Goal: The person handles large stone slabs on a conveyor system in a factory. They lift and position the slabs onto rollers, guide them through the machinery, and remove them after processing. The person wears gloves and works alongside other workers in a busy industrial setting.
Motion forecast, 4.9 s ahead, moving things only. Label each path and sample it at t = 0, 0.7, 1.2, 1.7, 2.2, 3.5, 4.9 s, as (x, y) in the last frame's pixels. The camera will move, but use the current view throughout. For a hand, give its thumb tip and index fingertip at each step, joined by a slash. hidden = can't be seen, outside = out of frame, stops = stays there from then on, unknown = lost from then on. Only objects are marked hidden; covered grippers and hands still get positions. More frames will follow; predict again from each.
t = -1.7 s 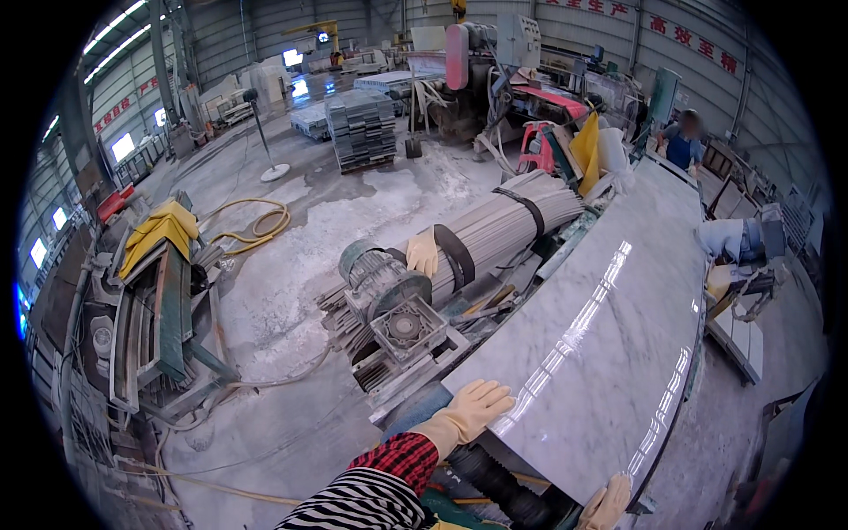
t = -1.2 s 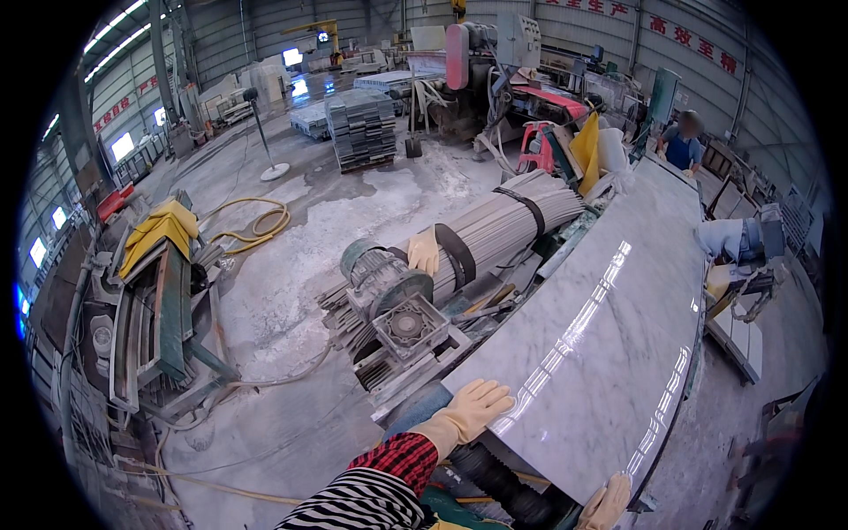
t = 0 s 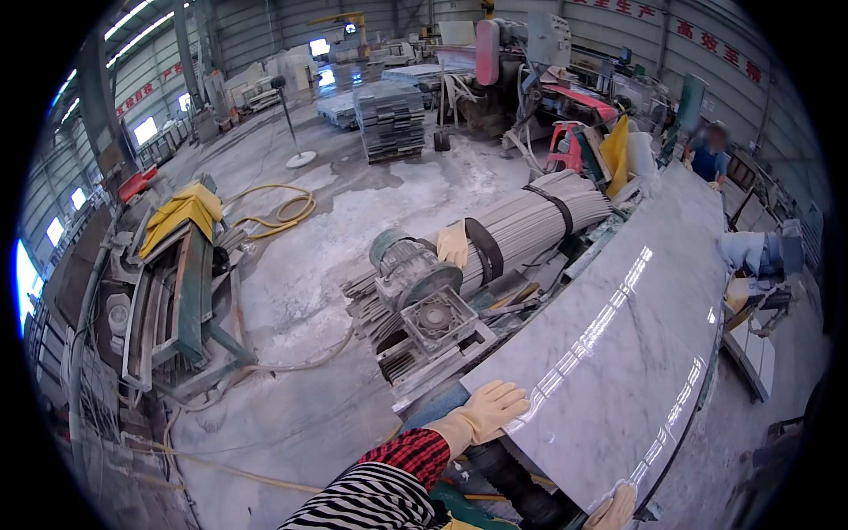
white marble slab with faint grey veins: (580, 412) (586, 413) (586, 414) (580, 417) (577, 421) (571, 427) (584, 444)
right hand: (610, 500)/(624, 486) (609, 502)/(621, 490) (608, 506)/(621, 492) (605, 508)/(618, 494) (602, 511)/(617, 497) (598, 515)/(612, 504) outside

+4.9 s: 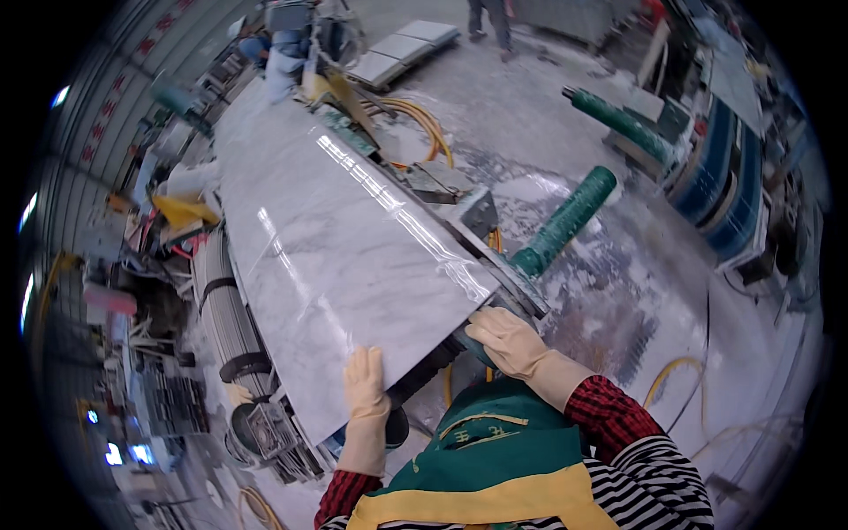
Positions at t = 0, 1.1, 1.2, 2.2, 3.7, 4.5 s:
white marble slab with faint grey veins: (368, 311) (364, 294) (366, 302) (333, 288) (423, 372) (619, 244)
left hand: (377, 381)/(375, 350) (341, 382)/(344, 345) (345, 378)/(347, 344) (363, 441)/(343, 419) (351, 370)/(344, 365) (507, 254)/(489, 264)
right hand: (488, 345)/(472, 330) (363, 394)/(362, 372) (353, 385)/(360, 369) (395, 281)/(399, 283) (464, 401)/(472, 424) (642, 296)/(637, 290)

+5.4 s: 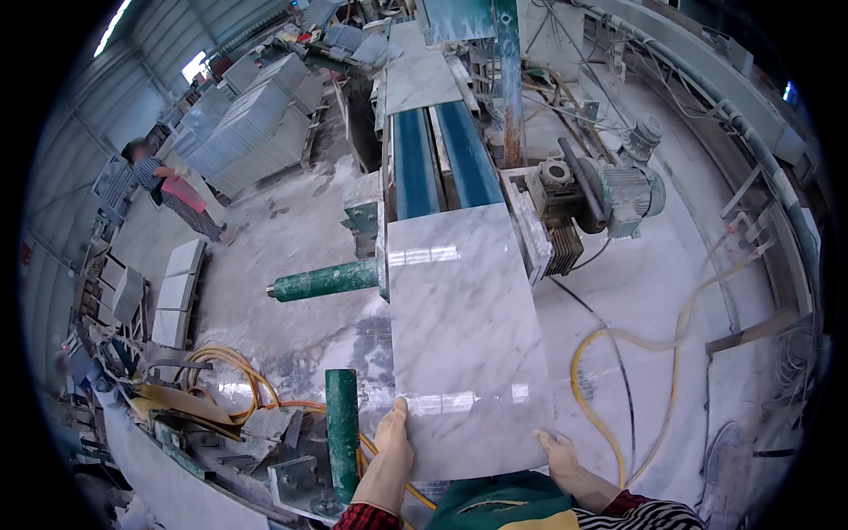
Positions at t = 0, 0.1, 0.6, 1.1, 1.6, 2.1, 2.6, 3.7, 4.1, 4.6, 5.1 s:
white marble slab with faint grey veins: (466, 338) (465, 334) (453, 265) (443, 209) (434, 188) (433, 151) (432, 146) (430, 140) stops
left hand: (398, 398)/(404, 409) (392, 387)/(406, 397) (400, 308)/(400, 314) (427, 294)/(414, 270) (456, 314)/(451, 290) (445, 237)/(442, 215) (446, 225)/(445, 204) (368, 524)/(339, 520) (381, 526)/(363, 529) (403, 499)/(420, 504) outside
right hand: (537, 434)/(529, 433) (537, 424)/(531, 426) (533, 338)/(532, 344) (520, 284)/(526, 290) (474, 313)/(476, 286) (470, 233)/(464, 211) (471, 223)/(465, 201) (459, 302)/(460, 294) (334, 422)/(325, 412) (338, 502)/(324, 489) outside

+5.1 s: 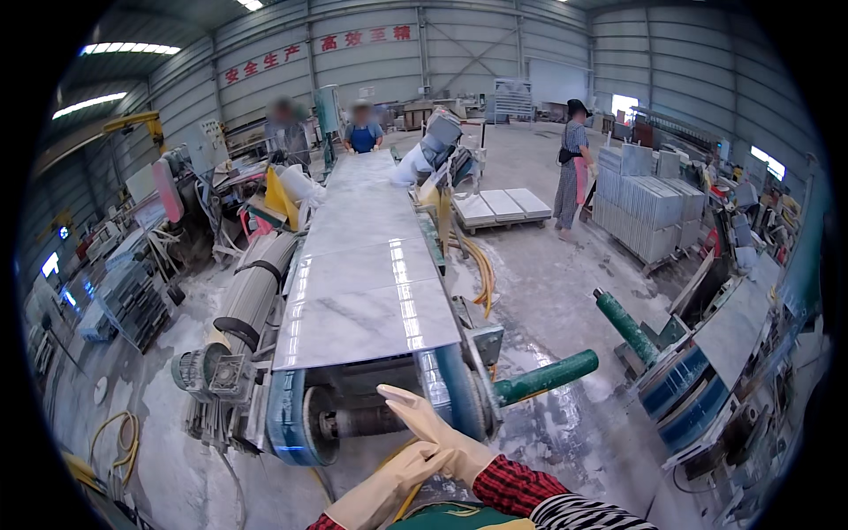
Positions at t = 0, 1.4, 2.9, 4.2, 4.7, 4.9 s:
white marble slab with dark grey streaks: (364, 325) (366, 327) (364, 334) (368, 342) (365, 340) (370, 345)
left hand: (454, 454)/(443, 471) (311, 395)/(304, 374) (308, 397)/(302, 375) (313, 401)/(304, 383) (313, 399)/(305, 383) (324, 400)/(316, 383)
right hand: (390, 409)/(382, 385) (437, 365)/(436, 355) (440, 370)/(434, 359) (451, 321)/(449, 308) (458, 184)/(461, 181) (453, 296)/(458, 293)

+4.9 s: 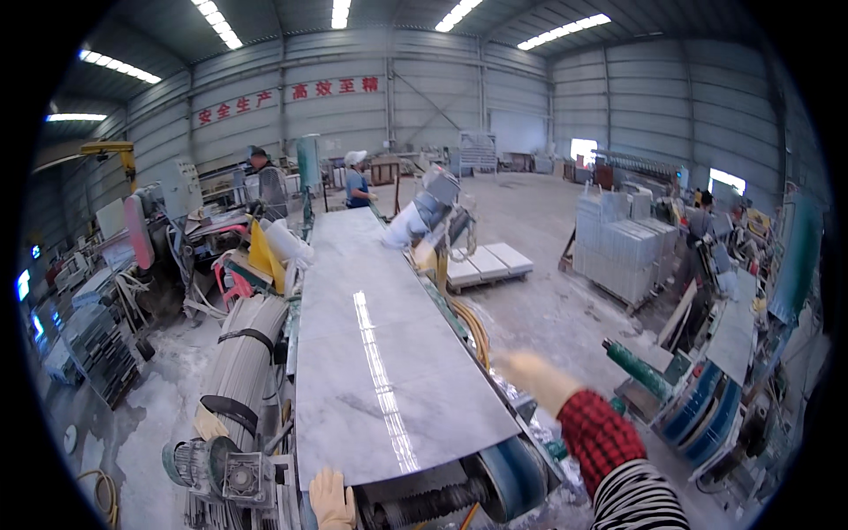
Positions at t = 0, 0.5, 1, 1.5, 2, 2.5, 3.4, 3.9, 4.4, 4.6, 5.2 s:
white marble slab with dark grey streaks: (395, 427) (390, 427) (393, 428) (398, 429) (397, 429) (390, 432) (393, 436) (395, 438) (396, 441) stops
left hand: (353, 491)/(339, 474) (340, 503)/(327, 484) (339, 505)/(326, 484) (341, 507)/(327, 487) (340, 506)/(325, 486) (340, 508)/(325, 490) (345, 516)/(330, 497) (347, 517)/(331, 499) stops
right hand: (491, 369)/(492, 364) (482, 438)/(479, 426) (484, 436)/(482, 426) (487, 441)/(486, 431) (485, 441)/(485, 431) (499, 296)/(499, 267) (477, 440)/(472, 429) (480, 441)/(477, 433) stops

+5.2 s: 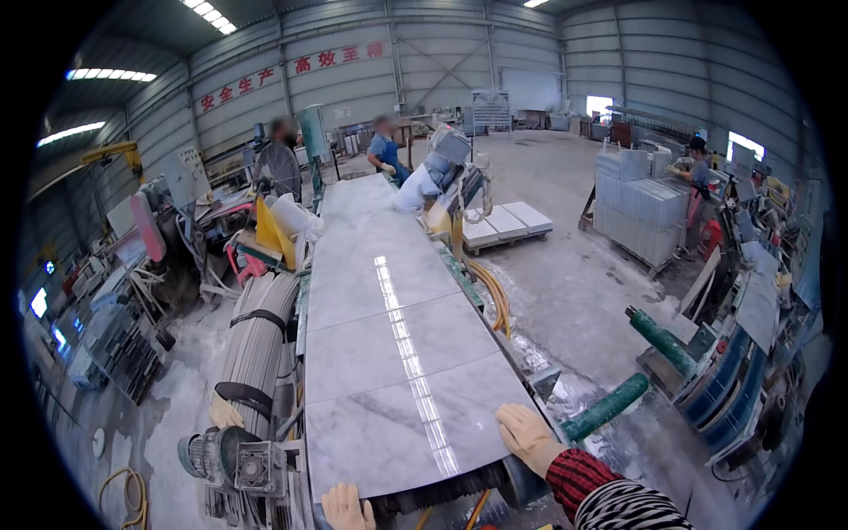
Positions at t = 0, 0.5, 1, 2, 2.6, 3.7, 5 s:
white marble slab with dark grey streaks: (415, 425) (423, 421) (424, 429) (424, 434) (420, 438) (422, 435) (457, 457)
left hand: (368, 502)/(352, 484) (372, 495)/(351, 474) (373, 503)/(351, 480) (375, 521)/(342, 492) (382, 517)/(355, 494) (386, 484)/(387, 467) (325, 511)/(343, 486)
right hand: (504, 425)/(502, 415) (563, 205)/(567, 179) (532, 411)/(529, 393) (527, 467)/(526, 449) (530, 467)/(530, 447) (477, 462)/(471, 461) (465, 494)/(448, 514)

